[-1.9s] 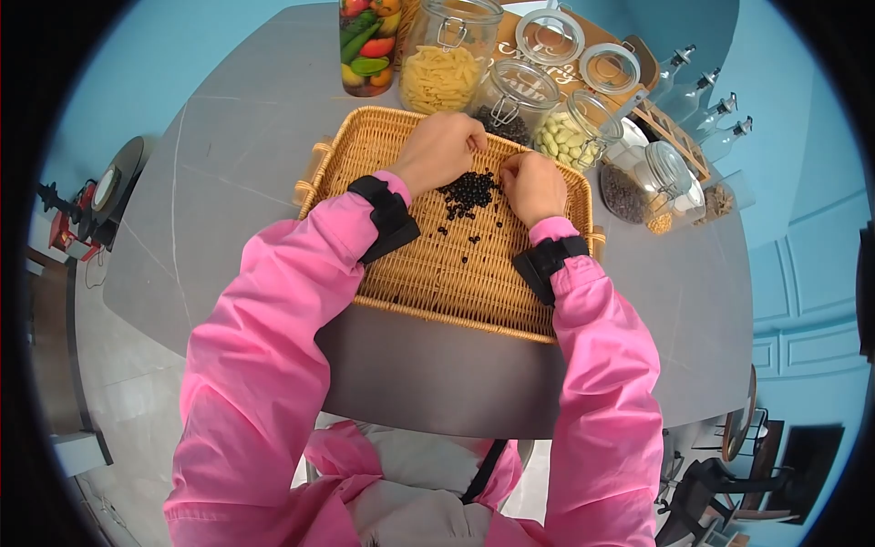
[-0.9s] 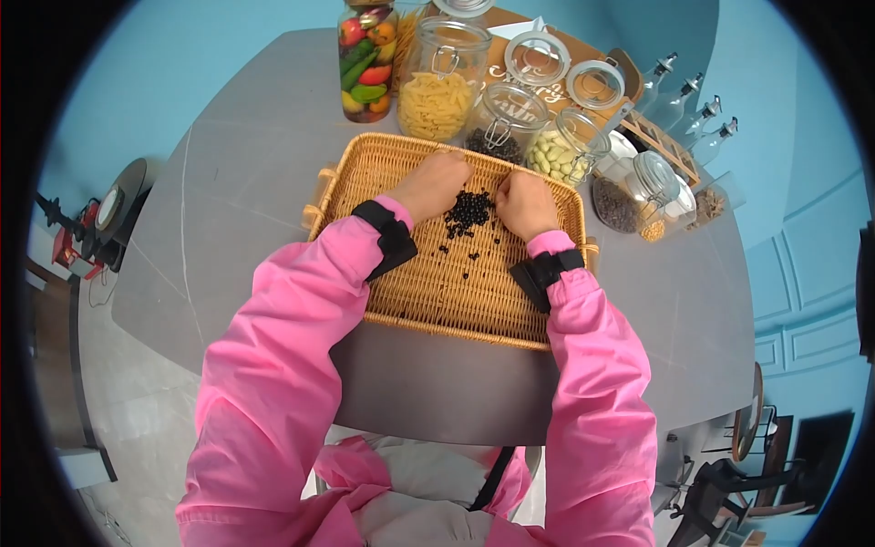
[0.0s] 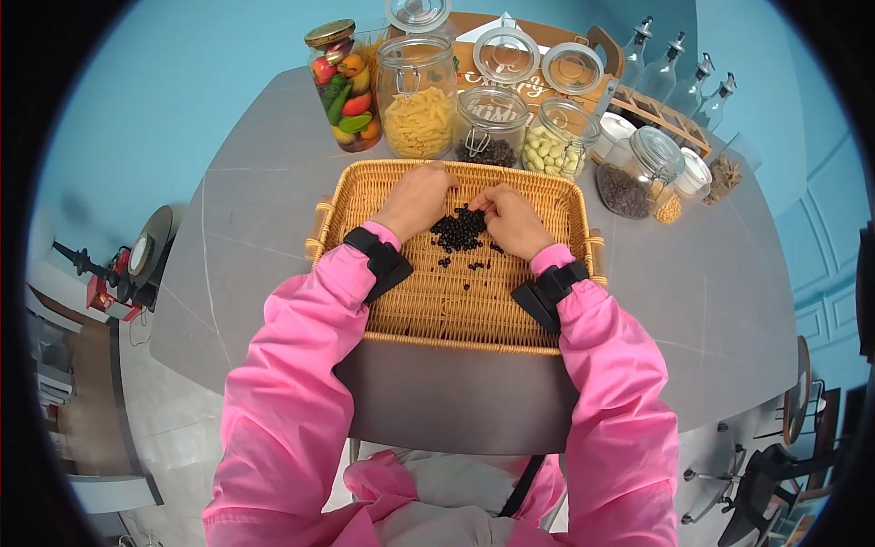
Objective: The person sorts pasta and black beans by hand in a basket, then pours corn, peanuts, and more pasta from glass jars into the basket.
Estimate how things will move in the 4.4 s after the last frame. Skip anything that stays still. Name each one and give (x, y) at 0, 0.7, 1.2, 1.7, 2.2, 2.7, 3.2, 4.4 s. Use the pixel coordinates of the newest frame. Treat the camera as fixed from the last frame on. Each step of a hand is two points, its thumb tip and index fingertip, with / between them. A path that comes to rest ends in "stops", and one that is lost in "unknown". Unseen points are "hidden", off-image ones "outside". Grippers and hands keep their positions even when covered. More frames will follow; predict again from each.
left hand: (433, 196)/(453, 183) (439, 199)/(453, 188) (435, 197)/(450, 186) (428, 194)/(447, 183) (431, 199)/(450, 187) (443, 189)/(448, 187) (458, 183)/(454, 181) (425, 191)/(426, 196)
right hand: (491, 218)/(478, 211) (482, 214)/(476, 201) (484, 215)/(476, 199) (481, 216)/(474, 203) (482, 216)/(475, 200) (481, 216)/(475, 200) (477, 219)/(473, 205) (457, 270)/(438, 269)

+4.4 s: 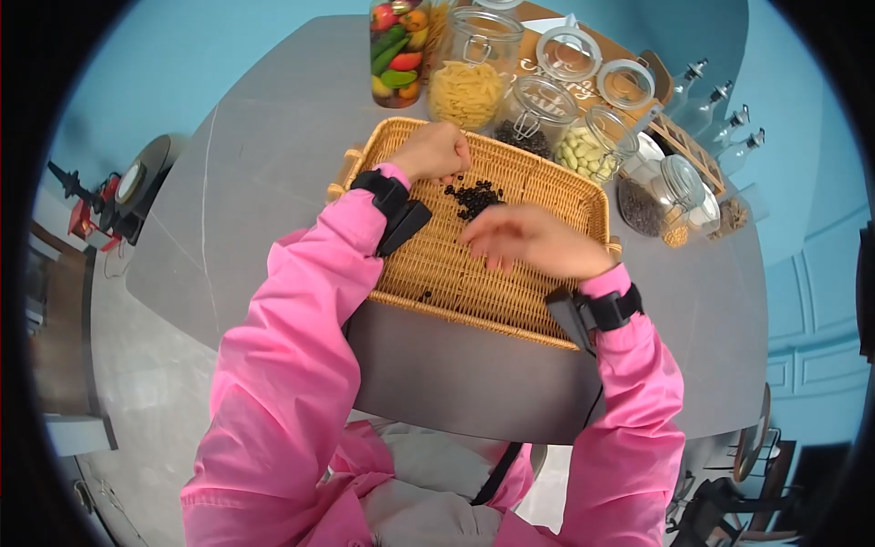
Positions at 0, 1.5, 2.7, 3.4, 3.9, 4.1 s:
left hand: (462, 162)/(461, 167) (458, 165)/(456, 165) (463, 165)/(460, 162) (432, 166)/(438, 161) stops
right hand: (494, 246)/(474, 241) (549, 193)/(551, 193) (549, 220)/(551, 219) (526, 232)/(521, 219) (497, 285)/(476, 284) (482, 256)/(461, 256)

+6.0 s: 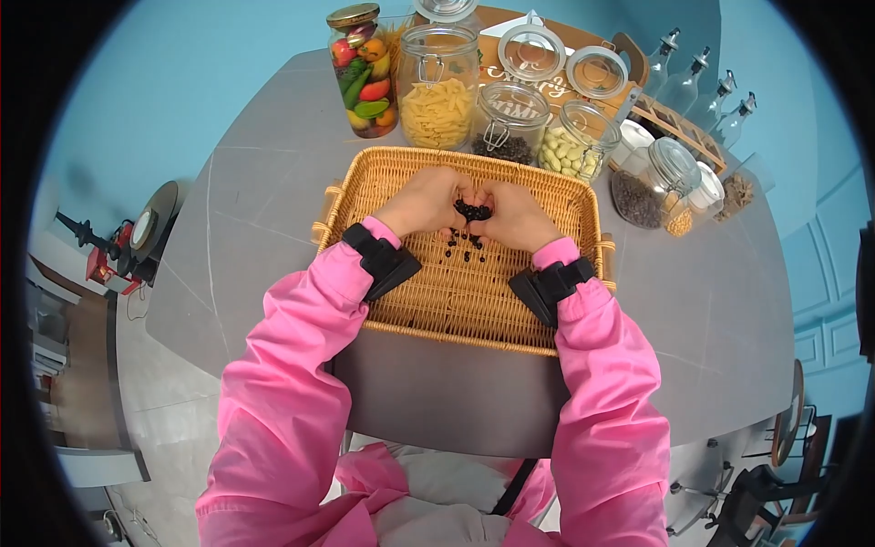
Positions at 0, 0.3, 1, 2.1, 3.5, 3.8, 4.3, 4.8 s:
left hand: (459, 225)/(464, 204) (460, 215)/(464, 205) (461, 212)/(467, 205) (460, 200)/(468, 196) (459, 186)/(471, 186) (480, 136)/(492, 136) (520, 91)/(526, 93) (513, 98)/(525, 98)
right hand: (472, 231)/(480, 213) (475, 222)/(480, 213) (470, 217)/(472, 210) (484, 201)/(474, 202) (518, 165)/(523, 187) stops

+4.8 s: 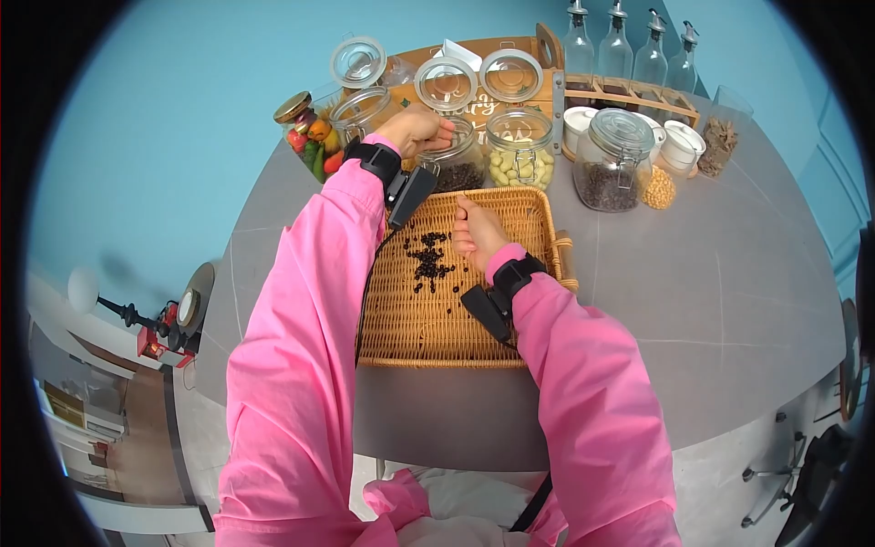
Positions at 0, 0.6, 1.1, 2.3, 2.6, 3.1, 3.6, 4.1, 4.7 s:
left hand: (438, 133)/(452, 128) (455, 127)/(464, 131) (396, 217)/(402, 213) (410, 255)/(410, 239) (411, 256)/(409, 237) (411, 257)/(410, 237) (411, 256)/(409, 240) (412, 257)/(408, 246) (407, 256)/(402, 246)
right hand: (460, 196)/(463, 214) (465, 198)/(469, 212) (479, 192)/(486, 204) unknown

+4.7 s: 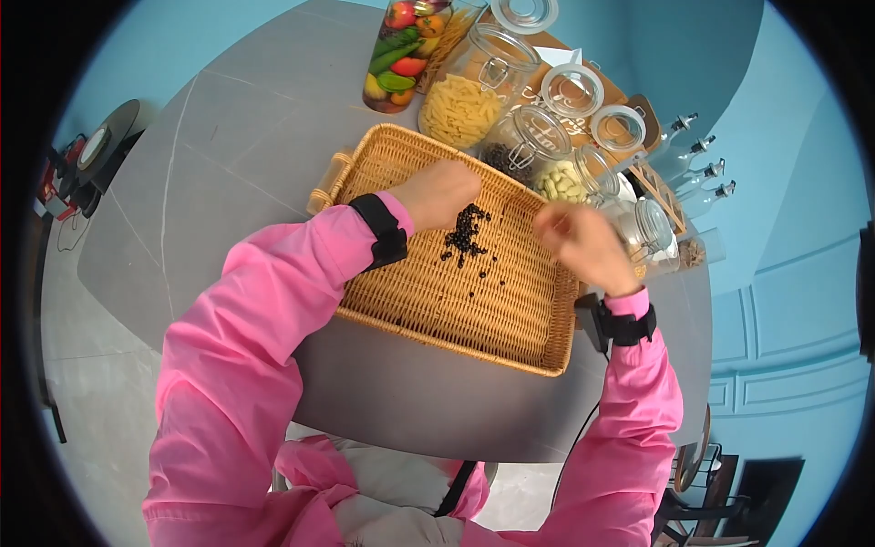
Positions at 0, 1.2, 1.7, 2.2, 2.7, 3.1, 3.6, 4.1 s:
few black beans: hidden (485, 271) (483, 276) (481, 277) (483, 273) (487, 272) (508, 246) (528, 221)
right hand: (548, 230)/(546, 224) (491, 288)/(495, 263) (478, 306)/(488, 275) (482, 289)/(485, 274) (480, 285)/(484, 271) (479, 283)/(485, 270) (501, 245)/(500, 242) (533, 202)/(525, 199)

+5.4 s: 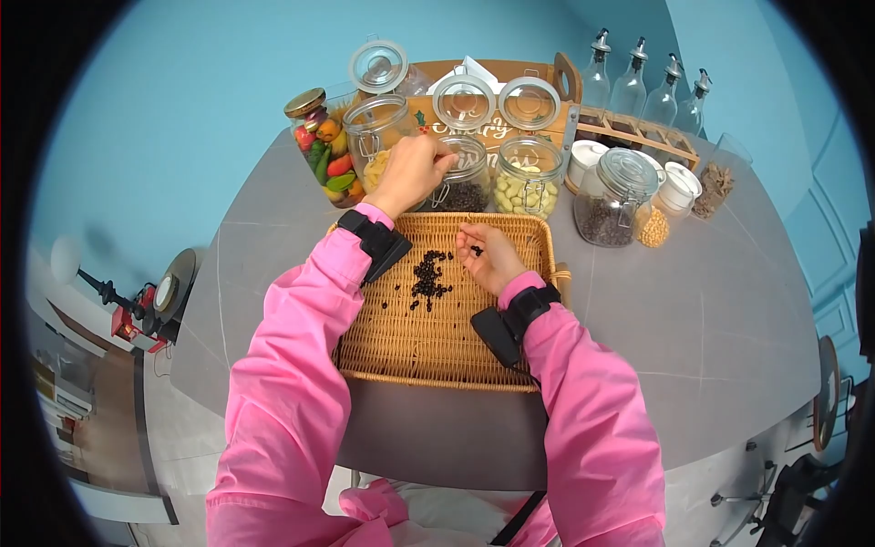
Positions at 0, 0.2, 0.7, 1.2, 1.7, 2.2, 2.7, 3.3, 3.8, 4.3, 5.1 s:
left hand: (452, 158)/(446, 158) (443, 154)/(438, 153) (386, 313)/(399, 282) (391, 297)/(391, 284) (388, 294)/(392, 289) (429, 178)/(430, 168) (446, 162)/(450, 155) (415, 250)/(426, 243) (423, 287)/(430, 256) (428, 281)/(432, 260) (426, 268)/(430, 256)

